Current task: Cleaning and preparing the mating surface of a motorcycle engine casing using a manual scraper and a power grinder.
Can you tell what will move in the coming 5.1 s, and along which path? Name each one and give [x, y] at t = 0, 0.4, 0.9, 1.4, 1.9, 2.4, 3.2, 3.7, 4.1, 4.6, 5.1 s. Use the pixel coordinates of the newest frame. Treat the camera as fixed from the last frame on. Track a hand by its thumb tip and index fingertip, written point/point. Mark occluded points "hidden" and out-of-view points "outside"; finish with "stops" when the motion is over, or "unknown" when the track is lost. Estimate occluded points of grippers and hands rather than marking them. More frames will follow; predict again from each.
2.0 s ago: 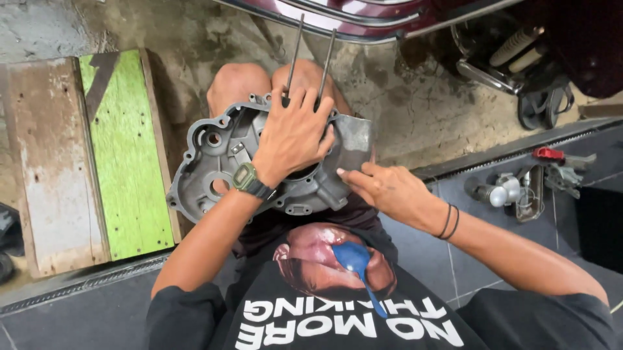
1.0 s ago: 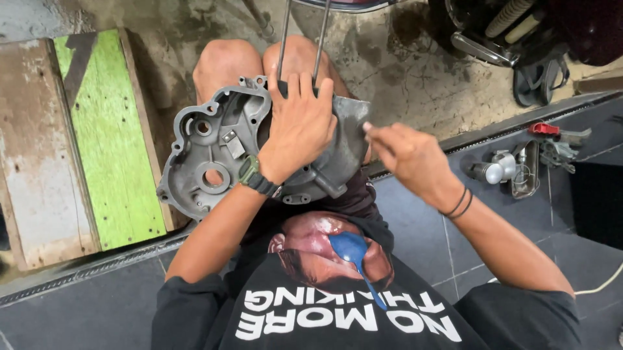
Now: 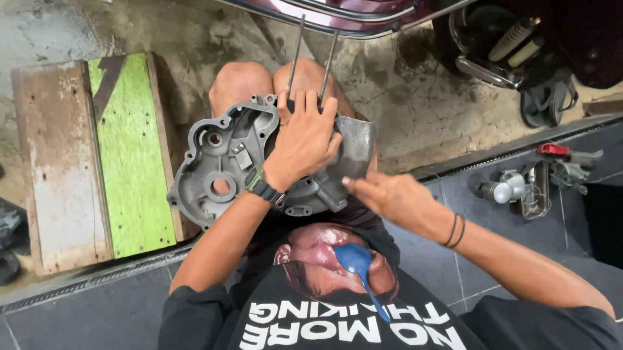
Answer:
black-handled wire brush: hidden hidden hidden [357, 192] [362, 187] [368, 192] [377, 190] [369, 170] [377, 157] stops
left hand: [331, 128]/[327, 118] [335, 127]/[327, 107] [333, 130]/[326, 108] [333, 131]/[326, 112] [334, 131]/[327, 111] [335, 133]/[336, 99] [350, 132]/[343, 117] [345, 131]/[338, 117] [351, 130]/[343, 115] [350, 131]/[343, 116] [354, 129]/[340, 124]
right hand: [357, 194]/[358, 188] [378, 152]/[372, 138] [373, 174]/[368, 170] [360, 207]/[346, 191] [359, 192]/[357, 189] [360, 190]/[365, 186] [369, 188]/[372, 186] [360, 165]/[366, 166] [367, 150]/[372, 147] [366, 145]/[371, 142] [363, 144]/[363, 146]

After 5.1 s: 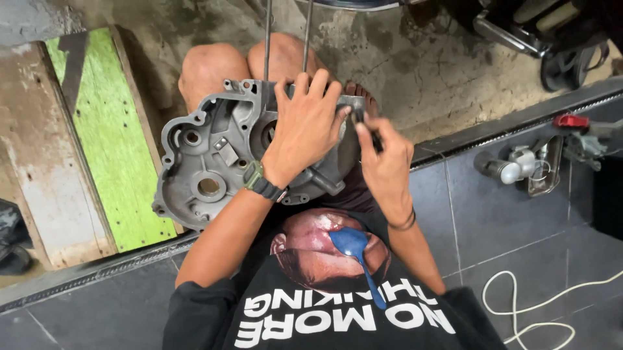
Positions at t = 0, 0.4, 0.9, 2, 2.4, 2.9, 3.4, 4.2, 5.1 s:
grey metal engine casing half with long studs: [257, 152] [256, 146] [257, 147] [259, 146] [256, 149] [315, 174] [321, 26] [286, 69] [294, 93]
black-handled wire brush: [372, 135] [371, 99] [373, 107] [373, 118] [359, 177] [466, 183] [383, 97] [316, 29] [297, 52]
left hand: [348, 105]/[331, 101] [339, 97]/[329, 82] [343, 100]/[332, 84] [343, 97]/[329, 88] [335, 93]/[324, 86] [289, 311]/[295, 226] [283, 142]/[222, 97] [298, 108]/[284, 68] [300, 124]/[296, 116]
right hand: [358, 124]/[359, 124] [357, 91]/[361, 89] [361, 100]/[364, 96] [371, 109]/[371, 109] [381, 155]/[362, 149] [414, 199]/[471, 121] outside [286, 39]/[314, 36] [280, 55]/[295, 52]

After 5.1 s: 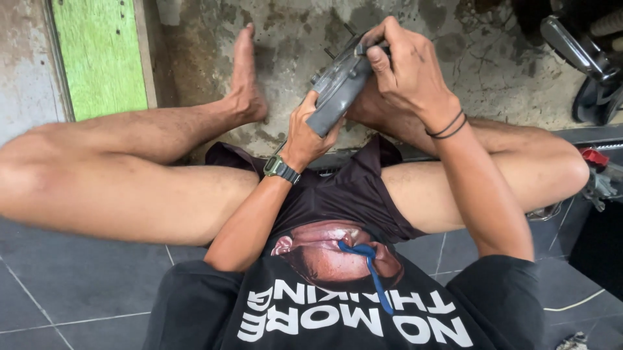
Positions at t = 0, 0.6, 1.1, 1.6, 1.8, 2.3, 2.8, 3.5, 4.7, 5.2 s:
black-handled wire brush: [380, 49] [403, 60] [406, 64] [375, 101] [419, 61] [405, 74] [369, 101] [392, 79] [399, 65] [377, 86]
left hand: [340, 118]/[339, 110] [346, 121]/[343, 114] [341, 125]/[338, 122] [344, 135]/[345, 113] [346, 132]/[346, 108] [346, 136]/[345, 112] [349, 126]/[341, 124] [355, 128]/[341, 129] [357, 122]/[346, 125] [352, 130]/[339, 130]
right hand: [364, 50]/[372, 45] [382, 47]/[399, 64] [356, 77]/[366, 89] [327, 117]/[346, 131] [365, 70]/[383, 75] [360, 82]/[371, 91] [332, 115]/[350, 130] [347, 86]/[364, 103] [348, 78]/[363, 91] [334, 95]/[349, 114]

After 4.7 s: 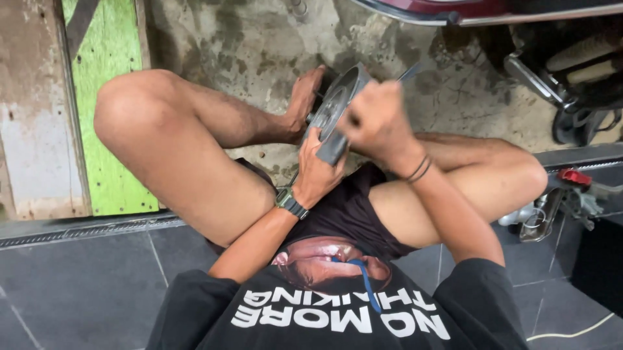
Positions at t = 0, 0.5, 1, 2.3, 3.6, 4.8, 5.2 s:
black-handled wire brush: [385, 95] [367, 113] [394, 79] [398, 72] [386, 95] [364, 122] [364, 126]
left hand: [350, 145]/[340, 148] [346, 152]/[334, 152] [343, 150]/[339, 142] [349, 146]/[337, 154] [344, 145]/[338, 151] [341, 156]/[330, 154] [341, 146]/[333, 151]
right hand: [341, 107]/[354, 117] [330, 121]/[343, 137] [359, 87]/[368, 93] [371, 76]/[387, 84] [345, 104]/[366, 114] [319, 138]/[341, 148] [332, 110]/[351, 128]

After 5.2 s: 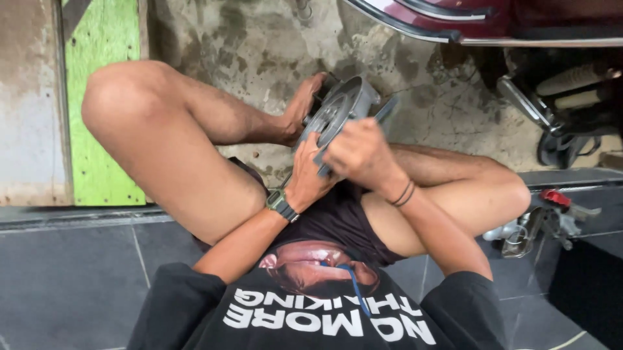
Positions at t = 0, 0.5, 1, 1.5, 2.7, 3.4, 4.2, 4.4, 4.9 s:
black-handled wire brush: [366, 131] [401, 102] [369, 131] [400, 102] [391, 113] [402, 107] [387, 120] [413, 100] [384, 123]
left hand: [341, 149]/[331, 153] [343, 152]/[332, 155] [342, 163]/[332, 156] [345, 153]/[334, 157] [344, 156]/[335, 158] [344, 154]/[334, 157] [344, 157]/[331, 155] [342, 153]/[343, 143] [346, 160]/[334, 157]
right hand: [336, 112]/[353, 131] [368, 89]/[386, 110] [323, 141]/[344, 154] [363, 97]/[377, 116] [355, 113]/[364, 128] [368, 99]/[383, 118] [345, 125]/[360, 144] [381, 98]/[390, 111] [342, 132]/[356, 150]

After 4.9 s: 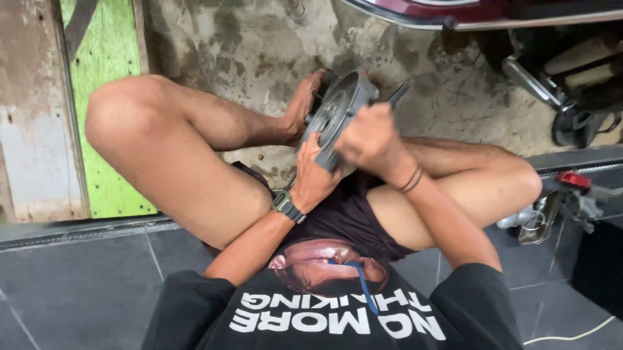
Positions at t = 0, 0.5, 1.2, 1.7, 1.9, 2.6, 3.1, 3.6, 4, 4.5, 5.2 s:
black-handled wire brush: [377, 119] [385, 105] [359, 131] [385, 110] [362, 129] [399, 75] [401, 72] [400, 80] [396, 89] [384, 114] [388, 103]
left hand: [345, 158]/[333, 156] [344, 151]/[335, 156] [342, 155]/[331, 157] [338, 151]/[330, 156] [337, 154]/[325, 158] [340, 158]/[340, 151] [346, 154]/[336, 160] [345, 153]/[332, 158] [346, 153]/[334, 152] [346, 154]/[328, 138] [340, 154]/[327, 140]
right hand: [336, 132]/[352, 147] [342, 112]/[356, 128] [318, 145]/[338, 155] [343, 109]/[363, 127] [323, 144]/[341, 153] [377, 73]/[393, 85] [372, 76]/[387, 86] [368, 81]/[382, 91] [374, 87]/[387, 100] [344, 118]/[362, 132] [355, 93]/[371, 115]

